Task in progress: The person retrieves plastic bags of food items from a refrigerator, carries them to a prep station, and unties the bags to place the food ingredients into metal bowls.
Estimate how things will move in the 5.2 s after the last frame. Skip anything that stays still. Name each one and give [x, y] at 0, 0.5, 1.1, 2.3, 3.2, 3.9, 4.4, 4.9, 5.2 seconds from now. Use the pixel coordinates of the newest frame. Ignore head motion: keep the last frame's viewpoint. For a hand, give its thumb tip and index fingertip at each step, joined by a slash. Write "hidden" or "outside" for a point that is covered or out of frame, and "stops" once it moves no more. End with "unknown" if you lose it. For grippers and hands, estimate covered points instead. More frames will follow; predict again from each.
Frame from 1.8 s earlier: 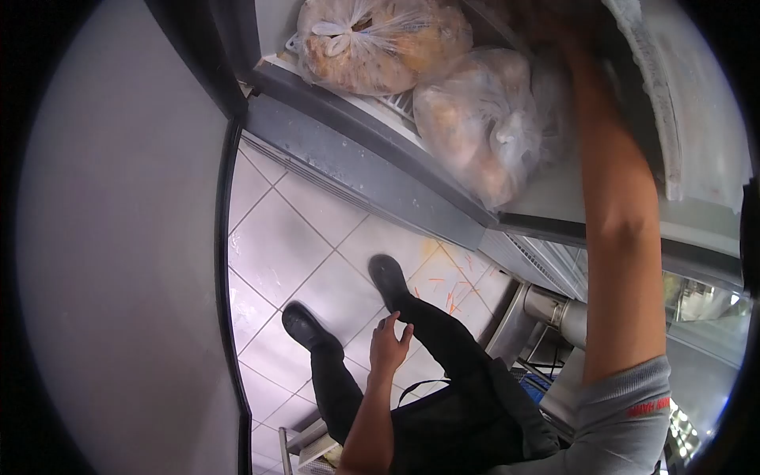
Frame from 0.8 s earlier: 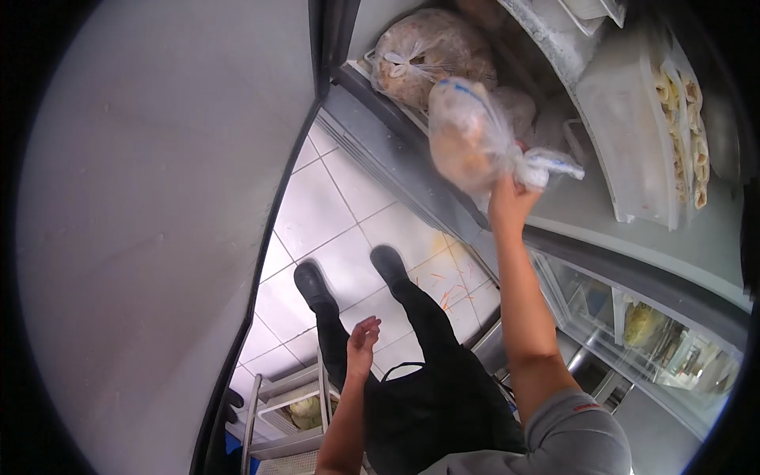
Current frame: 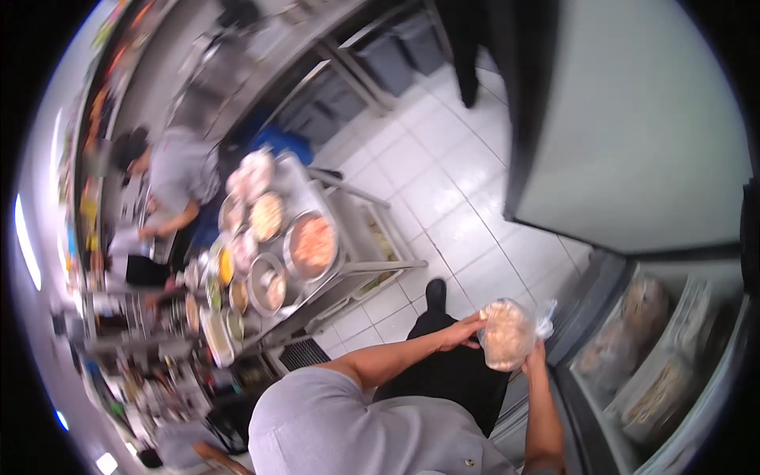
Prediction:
knotted plastic bag of raw meat: [508, 334] [493, 335] [392, 308] [203, 232] stops
refrigerator door: [629, 137] [629, 137] [629, 137] [629, 137] [629, 137] [629, 137] [629, 137] [629, 137] [643, 102]
left hand: [489, 314]/[491, 304] [375, 363]/[374, 358] [330, 377]/[331, 376] [194, 260]/[178, 248] [293, 371]/[286, 347] [342, 356]/[346, 334] [392, 361]/[400, 341] [497, 179]/[465, 122] [522, 114]/[501, 93]
right hand: [524, 327]/[522, 318] [494, 344]/[502, 327] [369, 337]/[377, 317] [194, 254]/[202, 242] [523, 338]/[523, 337] [516, 381]/[515, 384] [540, 362]/[543, 360] [506, 375]/[506, 377] [562, 354]/[572, 358]

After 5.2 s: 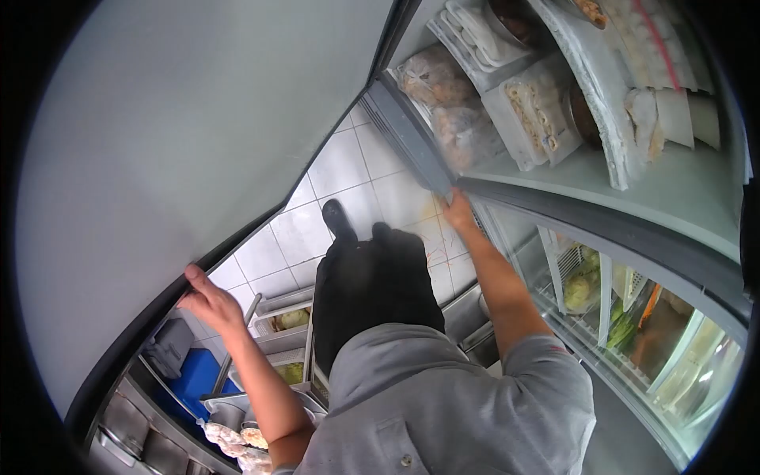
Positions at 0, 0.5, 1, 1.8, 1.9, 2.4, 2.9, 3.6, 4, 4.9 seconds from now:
large clear bag of pale meat: [464, 133] [459, 129] [421, 169] [301, 468] [297, 473] outside outside [313, 459] [326, 463] [309, 457]
refrigerator door: [178, 137] outside stops
left hand: [185, 269]/[168, 268] [289, 298]/[261, 285] [375, 326]/[354, 313] [350, 465]/[338, 466] [344, 470]/[334, 472] outside [327, 461]/outside [340, 442]/[334, 469] [341, 456]/outside [341, 459]/outside
right hand: [443, 200]/[452, 189] [458, 133]/[483, 125] [436, 162]/[434, 155] outside outside outside outside outside/[290, 474] [311, 474]/[302, 467] [284, 457]/[277, 446]

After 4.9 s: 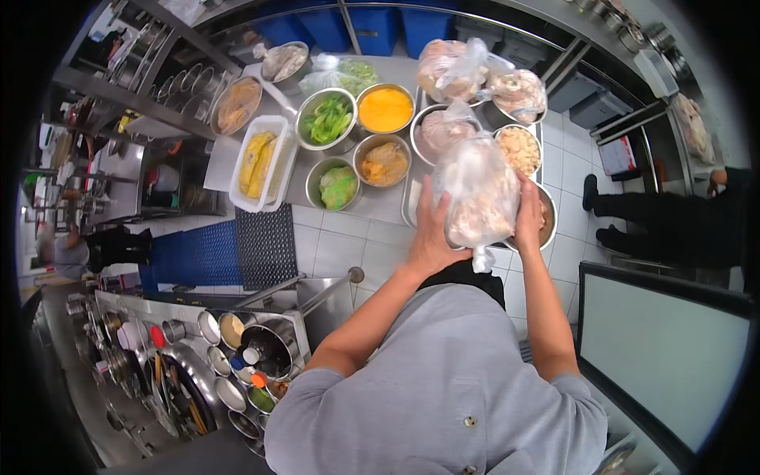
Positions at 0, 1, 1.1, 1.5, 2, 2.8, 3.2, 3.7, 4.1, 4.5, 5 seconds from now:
left hand: [477, 252]/[448, 191] [473, 257]/[467, 225] [468, 256]/[458, 221] [426, 261]/[413, 231] [365, 298]/[363, 296] [561, 315]/[563, 306] [535, 325]/[536, 322] [508, 320]/[507, 317] [514, 329]/[515, 327] [534, 339]/[536, 338] [546, 343]/[548, 343]
right hand: [526, 186]/[518, 174] [528, 201]/[520, 187] [531, 210]/[524, 192] [558, 220]/[543, 208] [576, 295]/[572, 286] [535, 389]/[534, 392] [542, 401]/[541, 403] [537, 438]/[533, 442] [539, 440]/[537, 439] [547, 438]/[547, 437] [528, 445]/[531, 455]

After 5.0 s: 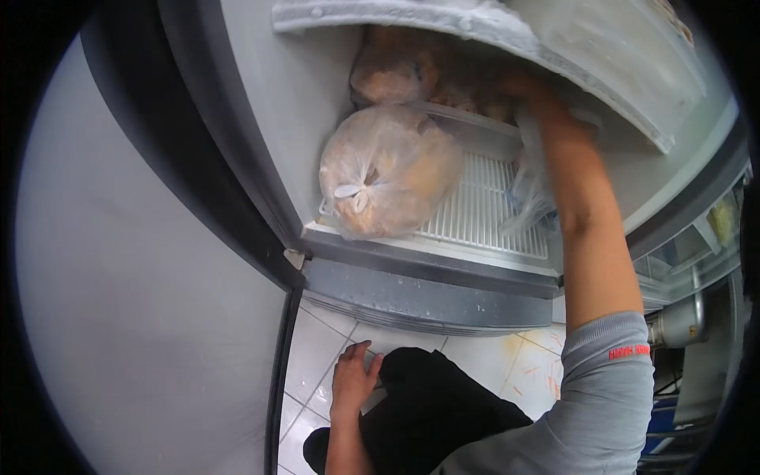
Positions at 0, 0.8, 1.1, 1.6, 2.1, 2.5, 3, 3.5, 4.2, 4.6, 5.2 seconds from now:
small bag of orange-pink meat: [393, 69] [393, 69] [393, 69] [393, 69] [393, 69] [393, 69] [385, 73] [400, 60] [458, 52] stops
left hand: [380, 357]/[368, 344] [369, 337]/[360, 321] [435, 302]/[431, 274] [394, 315]/[382, 289] [379, 310]/[364, 286] [368, 312]/[354, 286] [370, 311]/[354, 286] [375, 295]/[365, 277] [389, 295]/[383, 280] [396, 298]/[388, 284] [400, 309]/[395, 297]
right hand: [487, 87]/[482, 59] [494, 39]/[516, 27] [477, 47]/[500, 34] [479, 49]/[499, 38] [484, 53]/[503, 44] [479, 57]/[494, 41] [392, 103]/[390, 56] [417, 41]/[441, 14] [442, 45]/[463, 12] [380, 66]/[397, 34] [383, 50]/[394, 27]

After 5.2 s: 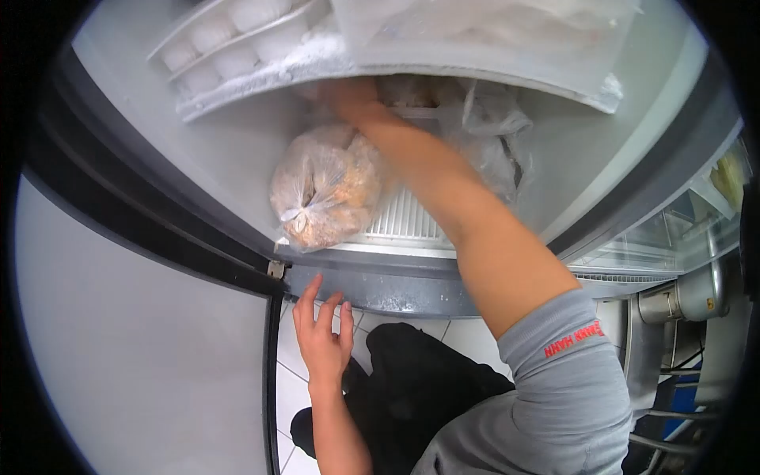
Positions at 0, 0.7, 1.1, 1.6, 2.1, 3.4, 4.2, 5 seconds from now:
small clear bag of frozen meat pieces: [322, 99] [322, 99] [322, 99] [322, 99] [322, 99] [320, 99] [313, 81] [304, 300]
left hand: [345, 304]/[340, 294] [329, 308]/[323, 300] [318, 311]/[310, 300] [325, 300]/[319, 293] [316, 297]/[310, 290] [339, 286]/[330, 273] [310, 287]/[299, 274] [280, 344]/[304, 295]
right hand: [309, 66]/[315, 40] [393, 31]/[402, 13] [397, 23]/[406, 5] [320, 52]/[324, 34] [339, 31]/[348, 21] [300, 80]/[306, 73] [372, 15]/[356, 15] [358, 330]/[321, 315]

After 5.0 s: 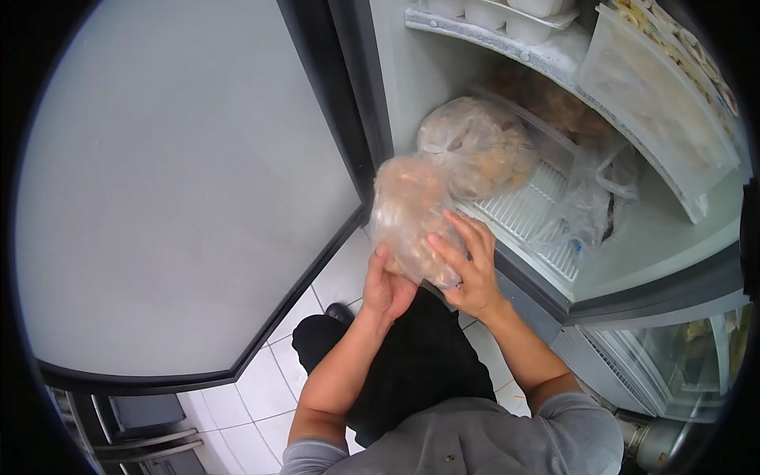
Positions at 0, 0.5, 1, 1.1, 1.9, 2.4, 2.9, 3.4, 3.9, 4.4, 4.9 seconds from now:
small clear bag of frozen meat pieces: [414, 220] [388, 248] [377, 238] [381, 242] hidden hidden hidden hidden hidden hidden hidden
left hand: [373, 241]/[406, 219] [367, 273]/[349, 232] [387, 246]/[350, 218] [391, 252]/[354, 223] unknown
right hand: [437, 270]/[430, 236] [407, 271]/[420, 225] [386, 236]/[397, 219] [388, 238]/[400, 219] unknown

